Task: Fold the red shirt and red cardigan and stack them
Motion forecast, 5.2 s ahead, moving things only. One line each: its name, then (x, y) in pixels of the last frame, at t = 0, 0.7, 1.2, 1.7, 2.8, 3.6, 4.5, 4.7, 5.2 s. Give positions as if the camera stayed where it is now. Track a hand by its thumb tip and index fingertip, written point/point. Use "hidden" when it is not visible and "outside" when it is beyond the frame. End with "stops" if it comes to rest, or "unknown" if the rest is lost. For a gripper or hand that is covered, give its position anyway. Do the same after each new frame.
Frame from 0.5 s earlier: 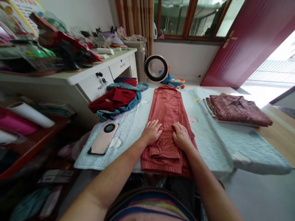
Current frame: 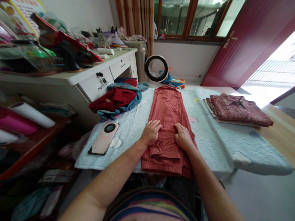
left hand: (158, 130)/(162, 126) (164, 137)/(163, 127) (164, 137)/(163, 127) (163, 126)/(166, 121) (168, 131)/(166, 122) (166, 130)/(164, 121) stops
right hand: (177, 134)/(174, 125) (168, 136)/(170, 127) (168, 139)/(176, 128) (169, 134)/(169, 125) (170, 137)/(174, 130) (169, 129)/(171, 122) (169, 127)/(172, 121) (169, 123)/(170, 116) (166, 125)/(171, 118)

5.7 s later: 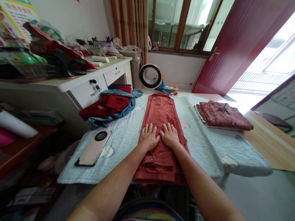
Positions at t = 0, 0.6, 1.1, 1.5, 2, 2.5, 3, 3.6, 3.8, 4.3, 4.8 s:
right hand: (161, 131)/(164, 124) (161, 131)/(164, 124) (157, 125)/(159, 118) (158, 124)/(163, 117) (159, 123)/(163, 117) (159, 124)/(163, 117) (159, 124)/(163, 117) (161, 124)/(161, 118) (161, 124)/(161, 118) (161, 124)/(164, 117) (161, 124)/(165, 118)

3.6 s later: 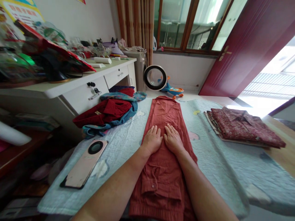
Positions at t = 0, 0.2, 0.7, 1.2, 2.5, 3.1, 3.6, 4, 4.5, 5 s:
left hand: (162, 137)/(159, 129) (163, 137)/(159, 129) (163, 137)/(159, 128) (163, 137)/(159, 129) (163, 137)/(159, 128) (163, 128)/(165, 125) (171, 124)/(173, 122) (169, 118)/(168, 115) (168, 118)/(166, 112) (172, 121)/(168, 114)
right hand: (165, 134)/(165, 127) (165, 134)/(165, 126) (165, 134)/(169, 126) (165, 134)/(170, 127) (166, 132)/(169, 123) (167, 133)/(171, 126) stops

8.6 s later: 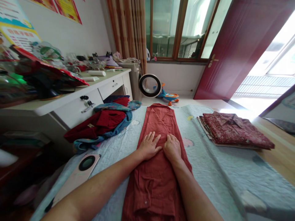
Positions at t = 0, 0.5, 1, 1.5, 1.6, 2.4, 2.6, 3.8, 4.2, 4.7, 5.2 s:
left hand: (162, 147)/(160, 135) (158, 148)/(155, 137) (155, 138)/(153, 130) (150, 153)/(149, 142) (150, 156)/(151, 144) (153, 158)/(154, 149) stops
right hand: (167, 142)/(168, 135) (166, 141)/(167, 136) (161, 142)/(164, 134) stops

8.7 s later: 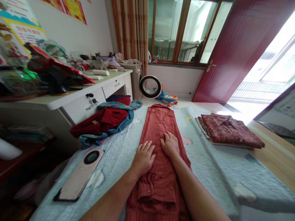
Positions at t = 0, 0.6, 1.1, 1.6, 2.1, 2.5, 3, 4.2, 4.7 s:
right hand: (162, 139)/(164, 134) (162, 139)/(164, 134) (162, 139)/(164, 134) (162, 139)/(164, 134) (162, 139)/(165, 134) (162, 139)/(167, 132) (163, 139)/(167, 133) (165, 141)/(169, 134) (167, 150)/(172, 141)

